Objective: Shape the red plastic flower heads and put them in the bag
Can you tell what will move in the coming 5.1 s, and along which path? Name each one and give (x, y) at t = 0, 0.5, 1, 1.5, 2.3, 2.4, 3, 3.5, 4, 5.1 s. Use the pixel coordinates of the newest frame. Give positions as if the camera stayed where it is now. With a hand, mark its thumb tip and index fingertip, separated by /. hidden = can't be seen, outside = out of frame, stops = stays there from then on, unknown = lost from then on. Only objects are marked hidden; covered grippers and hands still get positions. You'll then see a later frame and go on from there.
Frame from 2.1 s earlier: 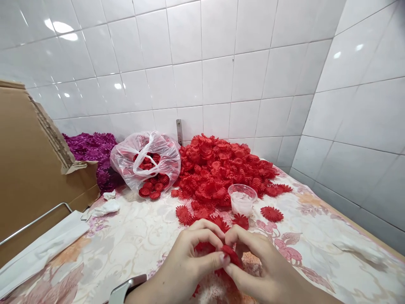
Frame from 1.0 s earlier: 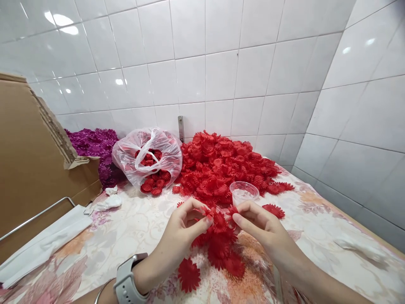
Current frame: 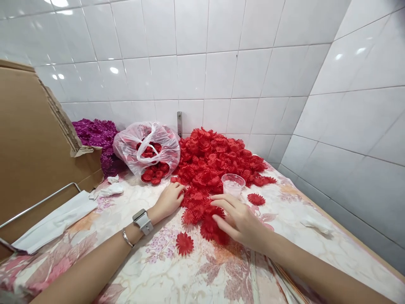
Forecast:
bunch of loose red flower heads: (206, 218) (191, 203) hidden hidden hidden hidden hidden hidden hidden hidden
red plastic flower head: (185, 244) (185, 244) (185, 244) (185, 244) (183, 245) (184, 232) (188, 221) hidden hidden hidden
stack of red flower heads: hidden hidden hidden hidden (166, 176) (167, 179) (166, 180) (166, 177) (160, 187) (167, 193)
left hand: (184, 192)/(188, 193) (187, 196)/(188, 190) (184, 192)/(183, 186) (164, 181)/(163, 176) (168, 170)/(167, 167) (168, 171)/(168, 168) (175, 179)/(174, 175) (168, 170)/(171, 171) (162, 168)/(167, 185) unknown
right hand: (218, 215)/(209, 208) (204, 211)/(197, 210) (199, 180)/(196, 173) (213, 220)/(213, 226) (182, 235)/(183, 223) (186, 237)/(186, 232) (186, 225)/(186, 221) (200, 173)/(197, 172) (218, 216)/(210, 220) (216, 225)/(210, 232)

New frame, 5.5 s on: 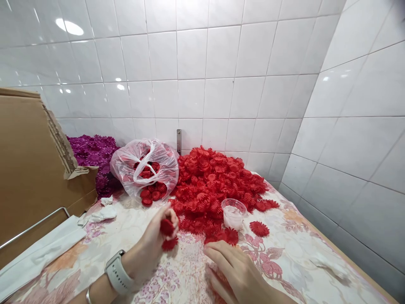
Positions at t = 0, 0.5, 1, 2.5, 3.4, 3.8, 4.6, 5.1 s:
stack of red flower heads: (166, 226) (197, 265) (212, 255) (212, 256) (212, 254) (210, 259) (212, 251) (216, 253)
left hand: (171, 204)/(172, 224) (209, 259)/(210, 256) (213, 264)/(209, 257) (210, 253)/(209, 271) (210, 252)/(208, 270) (210, 253)/(209, 268) (210, 253)/(217, 258) (208, 245)/(209, 260)
right hand: (212, 268)/(202, 258) (201, 275)/(192, 255) (215, 266)/(208, 249) (208, 267)/(208, 251) (208, 265)/(206, 250) (205, 269)/(203, 248) (210, 261)/(206, 251) (215, 252)/(220, 267)

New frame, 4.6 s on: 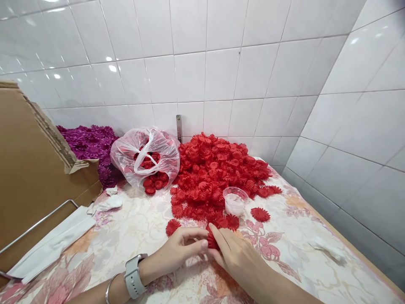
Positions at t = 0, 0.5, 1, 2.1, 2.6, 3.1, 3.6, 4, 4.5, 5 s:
stack of red flower heads: (213, 238) (216, 240) (222, 235) (208, 243) (198, 233) (199, 230) (200, 233) (199, 233) (200, 238) (201, 237)
left hand: (211, 242)/(217, 245) (209, 234)/(210, 246) (206, 229)/(209, 236) (214, 244)/(210, 240) (197, 217)/(206, 220) (196, 219)/(205, 217) (199, 223)/(204, 225) (201, 225)/(201, 231) (203, 230)/(201, 234) (202, 228)/(204, 230)
right hand: (211, 248)/(207, 237) (215, 241)/(220, 252) (218, 237)/(211, 237) (207, 266)/(212, 251) (228, 203)/(224, 205) (224, 204)/(228, 212) (226, 217)/(218, 208) (210, 255)/(198, 245) (210, 255)/(199, 244) (209, 256)/(199, 238)

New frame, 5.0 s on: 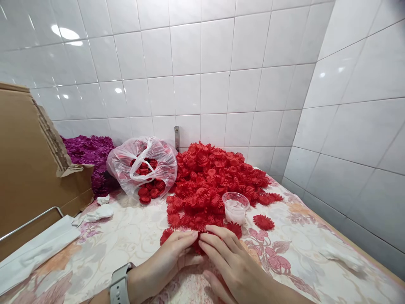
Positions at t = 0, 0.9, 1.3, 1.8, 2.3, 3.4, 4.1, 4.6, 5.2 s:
stack of red flower heads: (199, 244) (200, 242) (200, 243) (205, 247) (212, 255) (216, 256) (221, 262) (224, 244) (218, 254)
red plastic flower head: hidden hidden hidden hidden hidden hidden hidden (207, 249) (200, 256)
left hand: (200, 233)/(202, 237) (201, 233)/(206, 239) (201, 233)/(206, 240) (206, 237)/(212, 246) (214, 272)/(213, 255) (213, 260)/(211, 253) (214, 269)/(210, 267) (204, 250)/(194, 256) (216, 259)/(220, 270)
right hand: (208, 267)/(197, 246) (207, 268)/(197, 249) (207, 269)/(196, 250) (212, 256)/(204, 243) (218, 260)/(206, 254) (204, 249)/(210, 263) (212, 268)/(213, 268) (212, 237)/(205, 247) (212, 246)/(212, 264)

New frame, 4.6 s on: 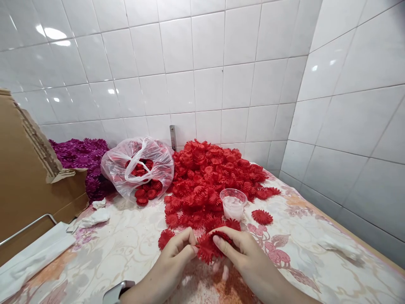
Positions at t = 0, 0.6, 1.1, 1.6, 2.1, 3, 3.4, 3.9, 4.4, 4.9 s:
stack of red flower heads: (223, 242) (218, 253) (226, 231) (224, 236) (223, 240) (222, 258) (222, 268) (220, 269) (214, 265) (216, 250)
red plastic flower head: (206, 248) (199, 256) (191, 240) (191, 245) (190, 253) stops
left hand: (202, 250)/(193, 256) (214, 259)/(219, 270) (200, 241)/(192, 239) (197, 235)/(198, 238) (203, 243)/(206, 239) (214, 268)/(206, 268) (219, 283)/(201, 275) (219, 271)/(208, 273) (209, 264)/(209, 273) (205, 262)/(208, 269)
right hand: (210, 236)/(204, 247) (210, 245)/(211, 264) (214, 227)/(215, 237) (215, 231)/(216, 243) (212, 234)/(214, 248) (218, 262)/(226, 266) (213, 266)/(223, 277) (208, 266)/(213, 273) (211, 268)/(203, 266) (221, 255)/(205, 252)

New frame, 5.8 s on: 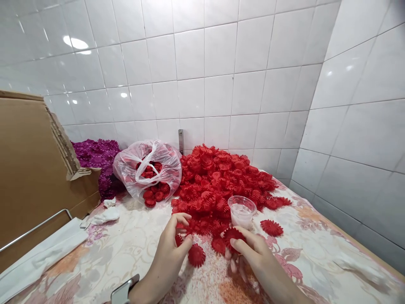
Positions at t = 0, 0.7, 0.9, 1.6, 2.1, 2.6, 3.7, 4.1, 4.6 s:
stack of red flower heads: (235, 239) (223, 255) (223, 256) (228, 272) (234, 246) (228, 250) (224, 257) (225, 260) (226, 270)
red plastic flower head: (180, 240) (188, 238) (188, 238) (188, 238) hidden hidden hidden hidden hidden
red plastic flower head: hidden hidden hidden hidden (200, 251) (195, 248) (199, 239) stops
left hand: (189, 236)/(187, 231) (215, 263)/(213, 269) (213, 262)/(212, 267) (216, 268)/(217, 279) (203, 242)/(205, 254) (200, 245)/(206, 245) (215, 264)/(221, 265) (215, 263)/(221, 264) (213, 262)/(215, 269)
right hand: (227, 237)/(230, 248) (221, 258)/(219, 272) (220, 259)/(222, 275) (218, 273)/(232, 281) (222, 241)/(223, 258) (222, 246)/(216, 256) (224, 261)/(214, 269) (226, 266)/(215, 274) (217, 262)/(229, 283)

